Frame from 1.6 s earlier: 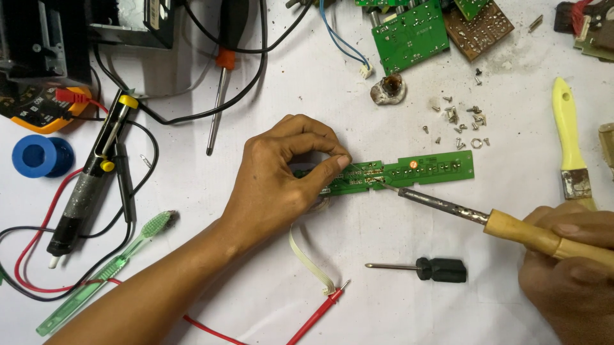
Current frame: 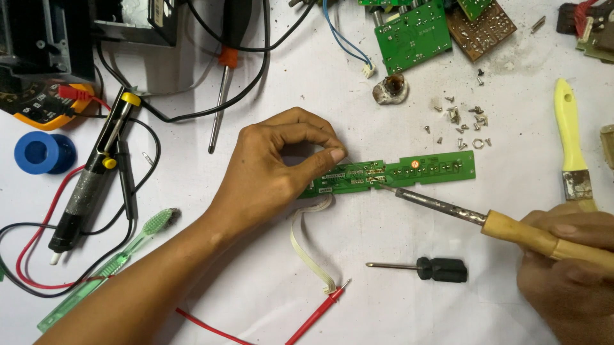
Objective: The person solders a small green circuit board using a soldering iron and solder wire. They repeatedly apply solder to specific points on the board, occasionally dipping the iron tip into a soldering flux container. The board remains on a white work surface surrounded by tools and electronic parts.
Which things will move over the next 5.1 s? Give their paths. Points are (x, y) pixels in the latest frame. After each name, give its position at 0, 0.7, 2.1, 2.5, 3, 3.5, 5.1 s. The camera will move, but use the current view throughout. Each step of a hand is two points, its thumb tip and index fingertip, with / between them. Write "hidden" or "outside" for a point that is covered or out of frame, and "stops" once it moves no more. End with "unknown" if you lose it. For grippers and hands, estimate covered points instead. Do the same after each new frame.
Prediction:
soldering iron with wooden handle: (493, 223) (486, 224) (486, 223) (486, 223) (493, 219) (484, 221) outside
thin solder wire: (357, 165) (356, 169) (354, 161) (354, 160) (354, 159) (355, 160) (333, 112)
left hand: (344, 153)/(345, 151) (341, 155)/(345, 156) (340, 148)/(341, 147) (341, 147)/(341, 148) (340, 146)/(340, 147) (341, 147)/(341, 148) (301, 108)/(305, 101)
right hand: (546, 210)/(563, 242) (558, 252)/(544, 242) (537, 214)/(540, 237) (550, 232)/(537, 246) (542, 214)/(554, 229) (565, 257)/(559, 228) outside

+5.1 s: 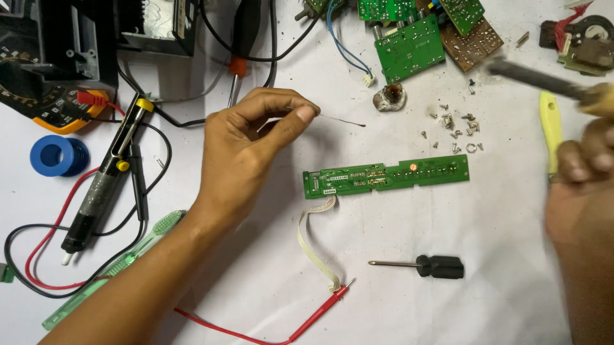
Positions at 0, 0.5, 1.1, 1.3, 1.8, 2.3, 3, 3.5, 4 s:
soldering iron with wooden handle: (590, 98) (507, 158) (478, 208) (482, 211) (483, 214) (476, 216) stops
thin solder wire: (338, 119) (323, 122) (340, 162) (339, 163) (342, 169) stops
left hand: (309, 114)/(312, 108) (295, 119)/(294, 113) (316, 160)/(322, 156) (318, 164)/(323, 158) (322, 169)/(327, 163) stops
right hand: outside (582, 164)/(570, 161) (554, 210)/(528, 228) (555, 214)/(542, 223) (545, 212)/(533, 217) (547, 232)/(517, 231) (556, 224)/(526, 233) (545, 223)/(518, 230) (539, 218)/(519, 237)

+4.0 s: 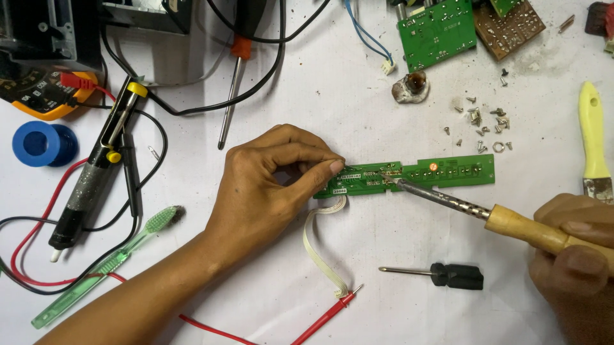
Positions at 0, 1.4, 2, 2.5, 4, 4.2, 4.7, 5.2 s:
right hand: (574, 227)/(548, 246) (560, 229)/(548, 240) (573, 243)/(555, 247) (549, 224)/(554, 248) (572, 228)/(550, 236) (551, 229)/(552, 241) (550, 243)/(592, 252) (564, 231)/(595, 257)

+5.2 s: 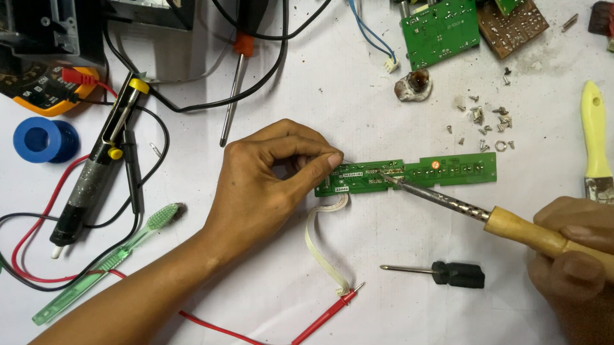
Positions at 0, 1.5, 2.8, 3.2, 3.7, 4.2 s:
soldering iron with wooden handle: (496, 220) (498, 219) (504, 217) (502, 217) (499, 220) (567, 172)
right hand: (564, 231)/(594, 256) (567, 226)/(556, 254) (581, 233)/(559, 243) (574, 220)/(561, 245) (555, 225)/(558, 251) outside/(584, 194)

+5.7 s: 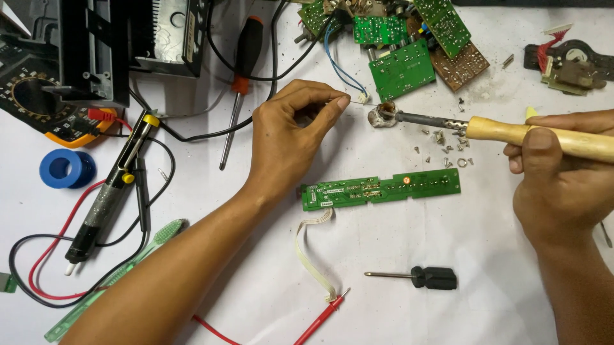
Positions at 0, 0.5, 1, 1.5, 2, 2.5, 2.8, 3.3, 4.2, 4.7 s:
soldering iron with wooden handle: (476, 128) (473, 132) (480, 132) (475, 134) (498, 129) (500, 132) (501, 133) (497, 136) stops
right hand: (544, 120)/(542, 125) (536, 130)/(538, 129) (548, 132)/(544, 132) (540, 133)/(540, 133) (579, 135)/(555, 136) (583, 142)/(559, 142) (583, 145)/(562, 140) (579, 147)/(562, 138) stops

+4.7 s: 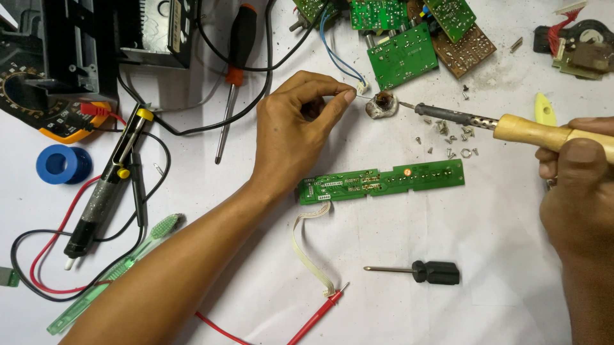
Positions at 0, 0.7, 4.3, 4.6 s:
soldering iron with wooden handle: (503, 127) (513, 127) hidden (475, 184)
thin solder wire: (366, 97) (362, 96) (322, 172) (323, 171)
left hand: (351, 94)/(354, 92) (344, 93)/(345, 88) (308, 169)/(311, 166) (309, 168)/(313, 166)

